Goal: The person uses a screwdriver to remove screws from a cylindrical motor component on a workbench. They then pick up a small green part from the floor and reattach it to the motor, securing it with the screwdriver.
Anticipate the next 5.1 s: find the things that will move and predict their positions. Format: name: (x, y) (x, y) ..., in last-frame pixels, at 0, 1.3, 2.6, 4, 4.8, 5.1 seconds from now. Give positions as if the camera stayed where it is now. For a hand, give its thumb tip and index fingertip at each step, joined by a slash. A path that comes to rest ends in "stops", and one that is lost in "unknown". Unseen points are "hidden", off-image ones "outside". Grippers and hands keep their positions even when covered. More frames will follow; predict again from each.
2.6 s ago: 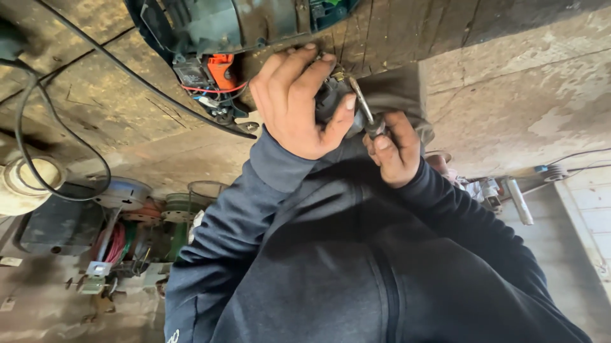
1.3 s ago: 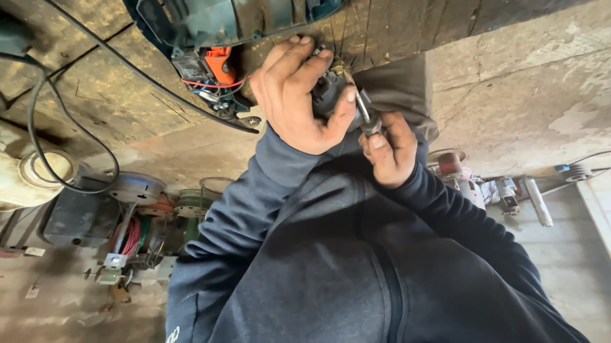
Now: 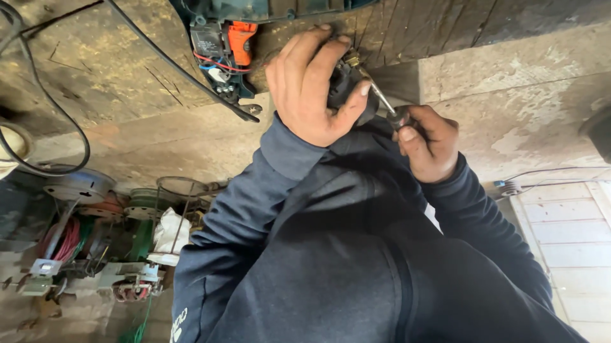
black cylindrical motor: (350, 91) (338, 73) (295, 24) hidden hidden hidden
black-handled screwdriver: (395, 115) (381, 111) (420, 120) (390, 146) (394, 143) (396, 139)
left hand: (369, 79)/(339, 40) (345, 87)/(325, 24) (287, 41)/outside outside unknown
right hand: (404, 127)/(402, 120) (385, 125)/(388, 92) (422, 134)/(417, 119) (389, 152)/(390, 143) (394, 149)/(394, 140) (395, 145)/(396, 136)

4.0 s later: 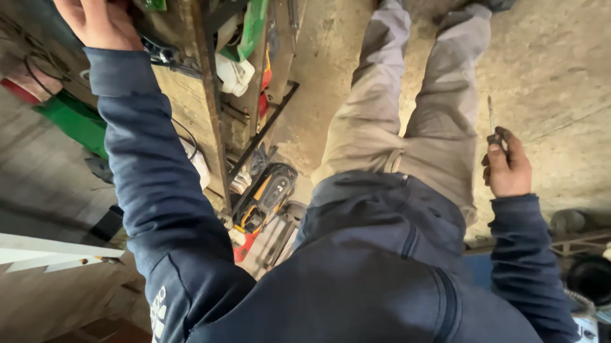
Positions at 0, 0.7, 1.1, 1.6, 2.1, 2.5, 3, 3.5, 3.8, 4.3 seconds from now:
black-handled screwdriver: (494, 136) (504, 128) (507, 120) (502, 116) (534, 49) (535, 46) outside outside outside outside
right hand: (492, 146)/(496, 130) (502, 139)/(506, 121) (504, 131)/(510, 113) (499, 129)/(505, 112) (519, 65)/(544, 41) (519, 46)/(538, 46) outside outside outside outside

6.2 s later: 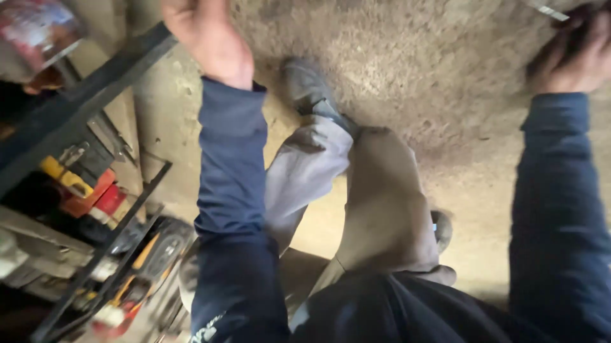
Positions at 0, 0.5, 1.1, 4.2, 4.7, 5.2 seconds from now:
black cylindrical motor: hidden hidden outside hidden hidden (100, 112)
black-handled screwdriver: (571, 20) (470, 50) (407, 37) hidden hidden hidden
small dark plastic piece: hidden outside (227, 66) (203, 181) stops
right hand: (569, 35)/(591, 13) (463, 56)/(476, 41) (399, 45)/(402, 32) unknown

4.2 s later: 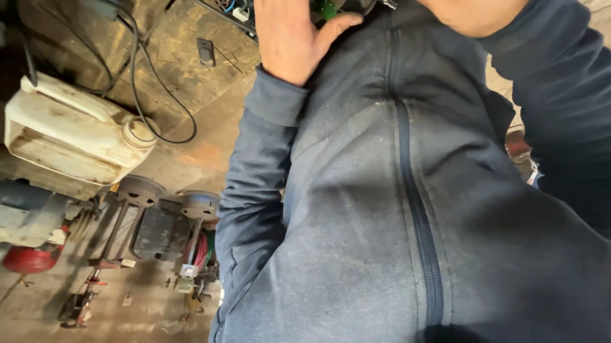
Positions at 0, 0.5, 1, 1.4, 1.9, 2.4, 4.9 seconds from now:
black cylindrical motor: hidden hidden (340, 0) outside outside outside outside

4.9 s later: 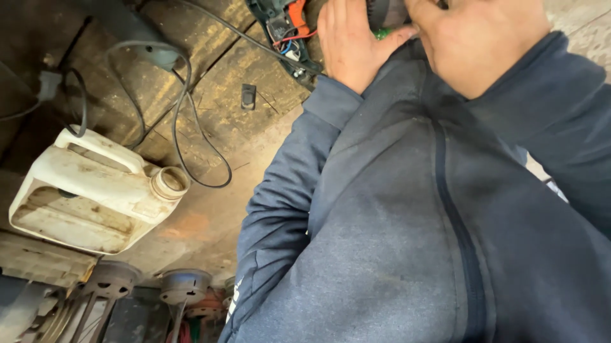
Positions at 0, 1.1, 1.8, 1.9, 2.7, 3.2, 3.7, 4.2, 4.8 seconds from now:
black cylindrical motor: (386, 12) (386, 15) (383, 18) (383, 19) (385, 20) (399, 20) (450, 10) (478, 21) (467, 37)
left hand: (413, 26)/outside (411, 23)/outside (405, 29)/outside (404, 29)/outside (403, 34)/outside (413, 30)/outside (452, 49)/(401, 6) (530, 26)/(441, 25) (488, 59)/(444, 31)
right hand: (436, 28)/(432, 16) (425, 29)/(421, 21) (413, 35)/(405, 13) (413, 36)/(406, 13) (405, 40)/(397, 11) (463, 20)/(467, 12) unknown

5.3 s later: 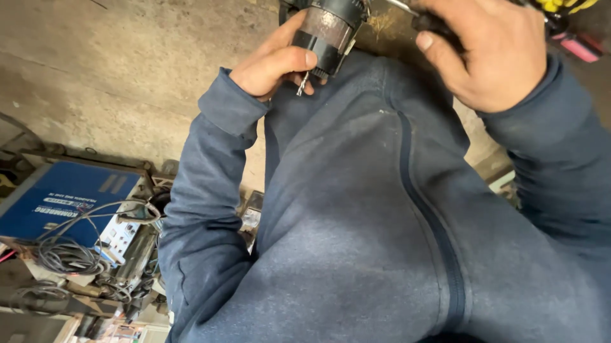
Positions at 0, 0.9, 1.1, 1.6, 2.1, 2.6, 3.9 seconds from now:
black cylindrical motor: (327, 30) (322, 40) (323, 36) (328, 33) (333, 33) (332, 29) (303, 24)
black-handled screwdriver: (420, 17) (378, 27) (387, 31) (430, 22) (418, 32) (408, 41) (405, 44)
left hand: (310, 60)/(327, 13) (318, 77)/(318, 17) (323, 75)/(320, 17) (331, 72)/(318, 6) (336, 69)/outside (336, 64)/outside (288, 59)/(290, 27)
right hand: (430, 41)/(431, 12) (386, 53)/(386, 31) (393, 54)/(395, 31) (418, 41)/(421, 8) (381, 7)/(382, 8) (397, 16)/(393, 17) (397, 78)/(415, 18)

